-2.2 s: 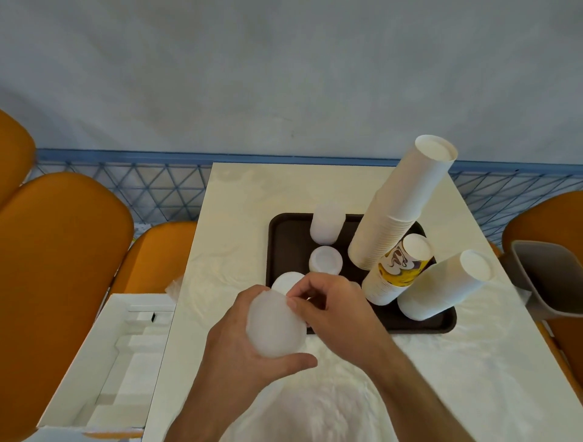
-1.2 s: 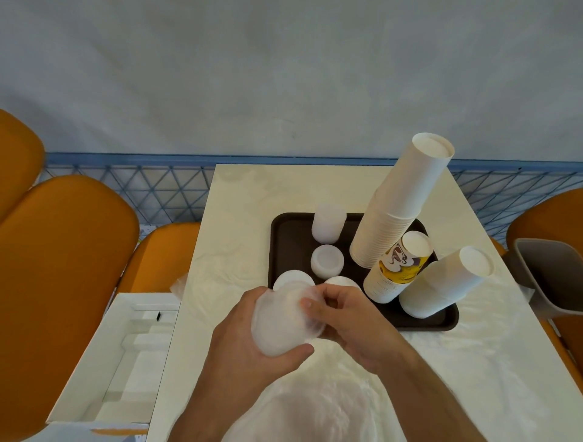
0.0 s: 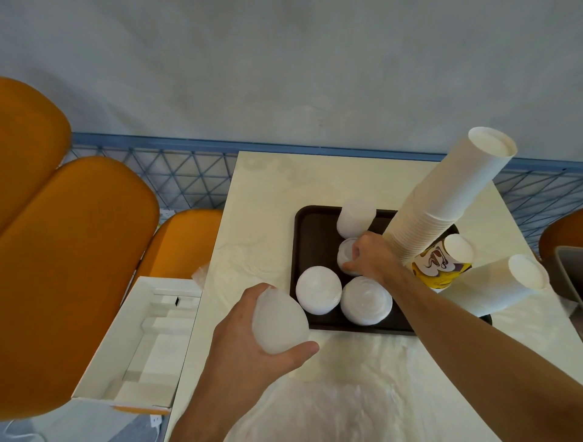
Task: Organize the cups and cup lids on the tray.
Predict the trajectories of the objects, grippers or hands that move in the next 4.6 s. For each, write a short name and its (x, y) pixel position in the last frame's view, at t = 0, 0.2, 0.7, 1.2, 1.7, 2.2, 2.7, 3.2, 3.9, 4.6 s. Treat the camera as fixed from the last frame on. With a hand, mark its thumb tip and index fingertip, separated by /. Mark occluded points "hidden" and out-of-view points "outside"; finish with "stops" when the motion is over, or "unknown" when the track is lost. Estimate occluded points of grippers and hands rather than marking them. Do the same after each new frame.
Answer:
clear plastic bag: (279, 324) (279, 324) (288, 316) (323, 336) (338, 345) (341, 354) (343, 361) (322, 341) (283, 328) (282, 331)
stack of translucent lids: (280, 321) (280, 321) (289, 312) (316, 311) (330, 322) (357, 338) (339, 314) (309, 303) (276, 298) (277, 299)
translucent plastic lid: (353, 252) (354, 256) (358, 254) (364, 252) (364, 252) (364, 252) (364, 252) (364, 252) hidden hidden
translucent plastic lid: hidden hidden hidden hidden hidden hidden hidden (327, 286) (357, 237) (351, 252)
left hand: (320, 351)/(280, 288) (320, 351)/(278, 288) (327, 343)/(287, 281) (340, 340)/(316, 271) (365, 355)/(304, 265) (380, 398)/(322, 269) (358, 331)/(336, 267) (336, 312)/(319, 266) (294, 308)/(274, 260) (295, 306)/(273, 259)
right hand: (344, 265)/(356, 253) (346, 268)/(359, 251) (331, 258)/(328, 259) (342, 296)/(340, 287) (354, 282)/(341, 280) (351, 318)/(330, 303) (355, 285)/(349, 277) (338, 278)/(338, 268) (364, 245)/(357, 235) (349, 268)/(355, 263)

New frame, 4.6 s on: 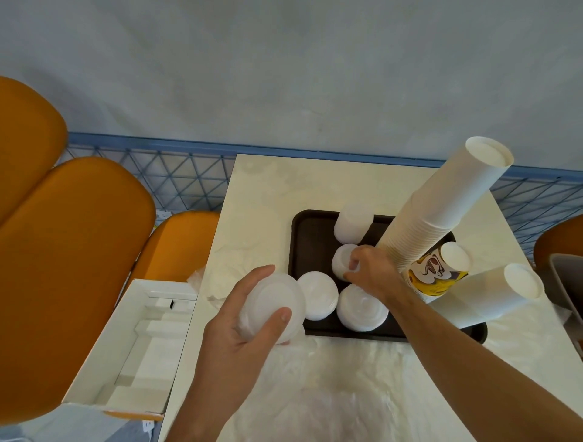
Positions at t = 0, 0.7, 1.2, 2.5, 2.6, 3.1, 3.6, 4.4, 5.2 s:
clear plastic bag: (278, 341) (324, 362) (341, 382) (280, 369) (281, 368) (282, 369) (282, 369) (324, 375) (292, 363)
stack of translucent lids: (273, 307) (317, 323) (331, 335) (275, 323) (275, 322) (276, 323) (276, 323) (308, 332) (284, 323)
translucent plastic lid: (348, 258) (361, 262) (361, 262) hidden hidden hidden hidden hidden hidden
translucent plastic lid: hidden hidden (342, 330) (349, 258) (350, 258) (350, 260) (355, 263) (355, 263) hidden
translucent plastic lid: hidden hidden hidden hidden hidden hidden hidden (321, 310) (356, 245)
left hand: (291, 314)/(270, 266) (337, 327)/(324, 279) (356, 345)/(338, 298) (298, 337)/(274, 290) (298, 334)/(273, 290) (299, 334)/(271, 291) (302, 327)/(274, 272) (336, 334)/(332, 296) (303, 328)/(293, 291)
right hand: (346, 274)/(352, 269) (337, 297)/(332, 289) (359, 304)/(356, 303) (357, 265)/(348, 252) (355, 270)/(348, 254) (350, 275)/(360, 272) (341, 254)/(338, 254) (343, 293)/(341, 289) (363, 249)/(351, 238)

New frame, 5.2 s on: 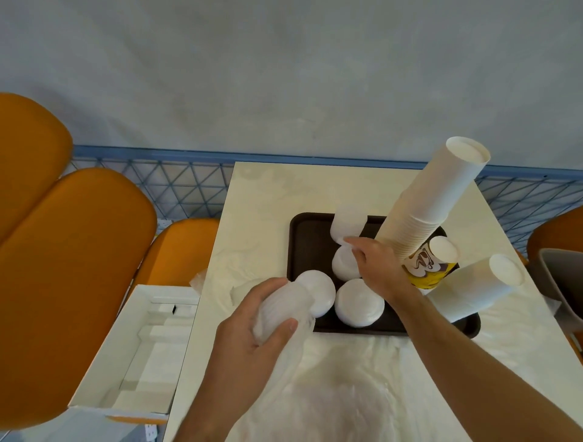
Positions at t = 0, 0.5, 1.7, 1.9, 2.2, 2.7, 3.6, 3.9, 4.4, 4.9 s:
clear plastic bag: (290, 346) (281, 344) (322, 351) (325, 353) (329, 354) (304, 358) (292, 352) (294, 351) (316, 353) (325, 358)
stack of translucent lids: (282, 310) (276, 310) (309, 313) (316, 314) (310, 318) (291, 314) (279, 309) (278, 308) (301, 311) (303, 318)
translucent plastic lid: (351, 243) (348, 259) (359, 260) (359, 260) (359, 260) hidden hidden hidden hidden hidden
translucent plastic lid: hidden hidden hidden hidden (328, 308) (357, 242) (349, 260) (355, 260) stops
left hand: (300, 315)/(289, 281) (294, 316)/(282, 291) (331, 318)/(321, 283) (334, 319)/(323, 279) (334, 323)/(318, 279) (306, 317)/(295, 277) (294, 313)/(282, 275) (296, 309)/(283, 276) (322, 314)/(309, 275) (342, 332)/(319, 279)
right hand: (358, 247)/(346, 237) (344, 273)/(349, 254) (334, 295)/(331, 290) (342, 291)/(342, 290) (332, 303)/(330, 288) (364, 244)/(356, 236) (347, 271)/(358, 269) (333, 252)/(331, 253) (321, 291)/(318, 289) (323, 313)/(317, 302)

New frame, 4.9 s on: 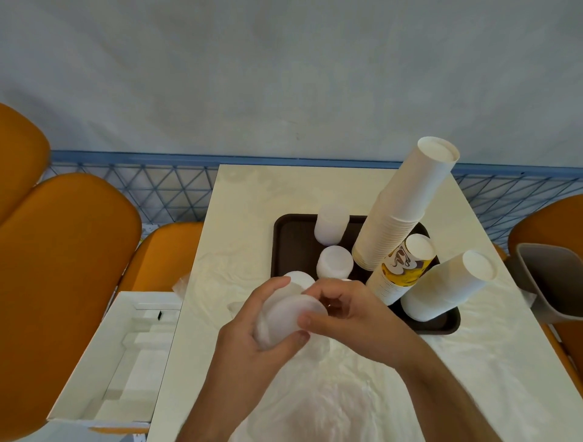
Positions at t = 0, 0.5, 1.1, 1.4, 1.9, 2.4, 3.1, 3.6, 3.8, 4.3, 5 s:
clear plastic bag: (296, 358) (283, 360) (272, 362) (269, 362) (269, 360) (276, 350) (273, 343) (270, 343) (271, 342) (267, 331) (298, 299)
stack of translucent lids: (275, 319) (269, 317) (258, 318) (255, 319) (254, 318) (264, 308) (338, 236) (335, 254) (335, 253) (336, 245) (336, 245)
translucent plastic lid: (297, 315) (340, 240) (330, 257) (332, 253) (329, 254) (327, 247) hidden hidden hidden hidden hidden
left hand: (314, 331)/(291, 280) (285, 324)/(275, 287) (273, 322)/(260, 284) (271, 324)/(257, 285) (270, 323)/(258, 286) (275, 319)/(263, 299) (268, 321)/(273, 313) (264, 321)/(269, 313) (266, 320)/(270, 312) (253, 314)/(268, 300) (273, 261)/(274, 251)
right hand: (297, 314)/(293, 303) (346, 246)/(337, 232) (329, 268)/(334, 248) (332, 268)/(333, 245) (331, 269)/(336, 258) (295, 276)/(288, 265) (345, 241)/(336, 229) (328, 267)/(333, 249) (329, 266)/(335, 250) (327, 257)/(324, 249) (304, 340)/(320, 295)

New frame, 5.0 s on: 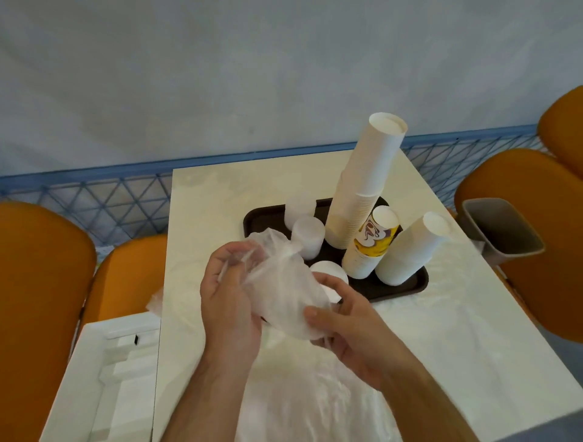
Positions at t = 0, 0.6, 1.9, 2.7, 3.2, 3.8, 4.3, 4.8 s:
clear plastic bag: (284, 287) (425, 309) (508, 330) (512, 314) (529, 301) (518, 296) (545, 301) (561, 322)
left hand: (253, 255)/(252, 245) (421, 303)/(403, 309) (436, 304)/(447, 305) (382, 278)/(400, 278) (460, 321)/(426, 274) (495, 347)/(480, 317) (417, 306)/(440, 322) (516, 363)/(475, 317)
right hand: (297, 324)/(304, 279) (458, 300)/(457, 252) (565, 268)/(561, 265) outside/(550, 255) outside/(550, 236) outside/(536, 268) outside/(582, 243) outside

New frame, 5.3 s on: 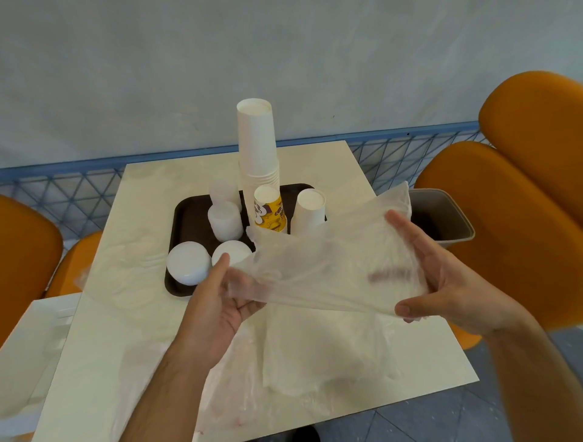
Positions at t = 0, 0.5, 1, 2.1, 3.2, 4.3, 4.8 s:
clear plastic bag: (332, 264) (341, 287) (330, 309) (325, 334) (325, 326) stops
left hand: (231, 255)/(257, 270) (290, 330)/(295, 270) (288, 343)/(288, 278) (307, 349)/(320, 304) (302, 331)/(302, 288) (237, 214)/(244, 195) (273, 197)/(275, 189)
right hand: (405, 316)/(389, 215) (388, 305)/(391, 233) (382, 336)/(377, 267) (330, 341)/(324, 303) (341, 342)/(331, 291) (257, 178)/(249, 162) (248, 164)/(267, 112)

